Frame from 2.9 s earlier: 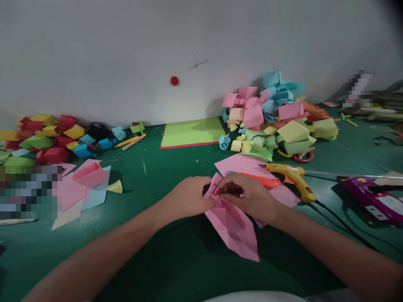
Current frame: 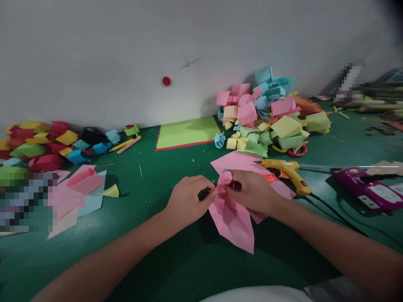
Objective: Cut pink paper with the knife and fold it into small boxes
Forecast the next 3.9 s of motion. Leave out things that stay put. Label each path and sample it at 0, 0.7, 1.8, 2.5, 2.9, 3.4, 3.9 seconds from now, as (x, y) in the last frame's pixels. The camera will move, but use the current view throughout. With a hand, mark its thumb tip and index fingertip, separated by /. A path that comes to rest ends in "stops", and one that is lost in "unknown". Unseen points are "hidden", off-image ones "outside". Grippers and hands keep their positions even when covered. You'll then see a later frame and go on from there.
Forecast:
pink folded paper box: (230, 213) (225, 219) (222, 226) (219, 227) (211, 226) (217, 227) (218, 225)
left hand: (215, 191)/(215, 193) (215, 195)/(209, 193) (207, 200)/(204, 203) (205, 202)/(203, 204) (200, 200)/(199, 203) (203, 198)/(201, 203) (204, 194)/(210, 197)
right hand: (226, 187)/(232, 190) (226, 192)/(231, 196) (223, 199)/(223, 201) (220, 198)/(225, 202) (222, 198)/(227, 202) (223, 197)/(227, 200) (223, 198)/(223, 195)

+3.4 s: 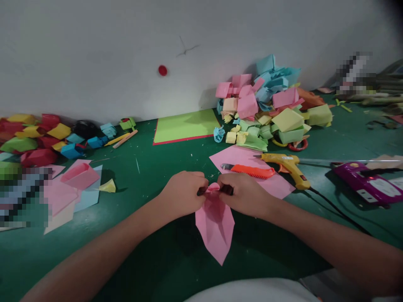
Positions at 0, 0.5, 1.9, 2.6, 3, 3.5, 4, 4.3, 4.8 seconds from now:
pink folded paper box: (215, 221) (216, 220) (223, 224) (228, 225) (226, 227) (225, 225) (226, 223) (223, 222) (220, 215)
left hand: (200, 193)/(198, 198) (202, 190)/(208, 192) (206, 198)/(208, 200) (208, 199)/(206, 204) (208, 200)/(207, 202) (206, 197)/(202, 204) (207, 200)/(204, 201) (202, 200)/(201, 201) (198, 199)/(196, 204)
right hand: (221, 192)/(225, 195) (221, 193)/(221, 190) (223, 195)/(219, 197) (227, 197)/(224, 201) (226, 196)/(221, 202) (221, 195)/(217, 201) (223, 203)/(218, 200) (221, 209)/(218, 205) (226, 205)/(208, 198)

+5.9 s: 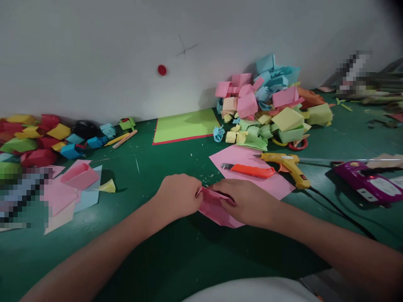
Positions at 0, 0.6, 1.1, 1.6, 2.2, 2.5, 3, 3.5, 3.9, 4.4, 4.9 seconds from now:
pink folded paper box: (217, 207) (216, 207) (215, 205) (211, 185) (211, 185) (212, 189) (210, 194) (214, 192) (216, 196) (221, 202) (219, 201)
left hand: (197, 193)/(191, 201) (199, 192)/(190, 197) (199, 208)/(201, 196) (214, 211)/(194, 201) (203, 184)/(201, 183) (201, 176)/(208, 179) (199, 184)/(195, 185) (200, 183)/(201, 186) (201, 185)/(198, 189) (214, 183)/(215, 200) (208, 192)/(208, 166)
right hand: (225, 199)/(209, 195) (222, 197)/(207, 193) (224, 195)/(209, 191) (220, 185)/(236, 196) (227, 187)/(222, 186) (226, 187)/(223, 188) (220, 187)/(214, 190) (227, 183)/(212, 187) (225, 186)/(213, 192) (224, 194)/(219, 187) (224, 192)/(212, 182)

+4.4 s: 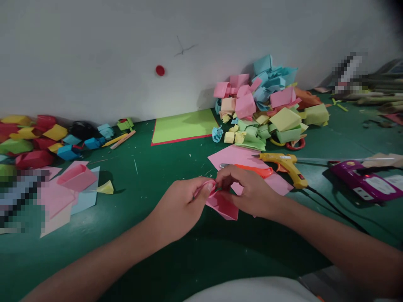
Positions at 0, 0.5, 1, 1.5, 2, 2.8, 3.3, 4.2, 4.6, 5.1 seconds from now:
pink folded paper box: (220, 202) (218, 201) (220, 205) (218, 205) (217, 195) (220, 188) (218, 192) (216, 198) stops
left hand: (213, 183)/(214, 200) (207, 193)/(207, 166) (208, 201)/(206, 163) (204, 194)/(207, 199) (208, 187)/(204, 192) (212, 189)/(211, 191) (206, 190)/(208, 192) (207, 193)/(205, 197) (205, 193)/(210, 195) (209, 195)/(211, 193)
right hand: (223, 194)/(218, 187) (223, 192)/(211, 182) (227, 195)/(216, 193) (228, 195)/(219, 196) (226, 189)/(226, 191) (226, 183)/(232, 185) (228, 190)/(225, 190) (224, 191)/(220, 192) (226, 191)/(221, 192) (226, 193)/(218, 192)

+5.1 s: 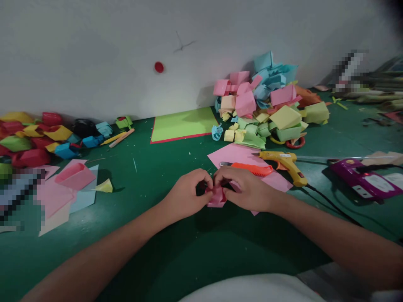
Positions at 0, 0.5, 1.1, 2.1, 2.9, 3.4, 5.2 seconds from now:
pink folded paper box: (217, 197) (216, 201) (214, 208) (214, 193) (222, 218) (227, 188) hidden
left hand: (209, 193)/(210, 191) (206, 197)/(210, 200) (198, 201)/(202, 207) (195, 184)/(207, 183) (222, 201)/(231, 199) (213, 182)/(220, 176) unknown
right hand: (226, 191)/(217, 191) (226, 194)/(221, 198) (218, 200)/(217, 204) (217, 199)/(208, 174) (220, 229)/(202, 197) (233, 171)/(222, 199) (223, 198)/(211, 204)

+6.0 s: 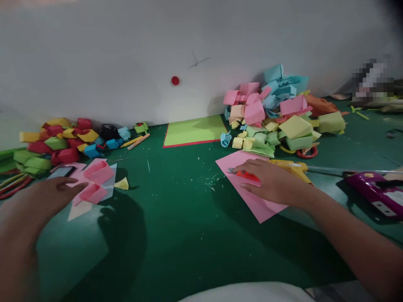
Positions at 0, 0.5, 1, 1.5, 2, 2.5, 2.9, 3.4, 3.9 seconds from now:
flat pink paper sheet: (253, 191) (253, 191) (252, 189) (224, 197) (217, 192) (207, 194) (203, 190) (204, 184) (204, 190)
orange utility knife: (251, 177) (252, 174) (253, 173) (258, 168) (256, 175) (257, 172) stops
right hand: (242, 183)/(231, 174) (251, 176)/(236, 165) (253, 174)/(237, 162) (256, 168)/(247, 154) (242, 177)/(231, 175) (228, 232)/(210, 203) (234, 204)/(219, 202) (230, 211)/(210, 194) (233, 197)/(224, 198)

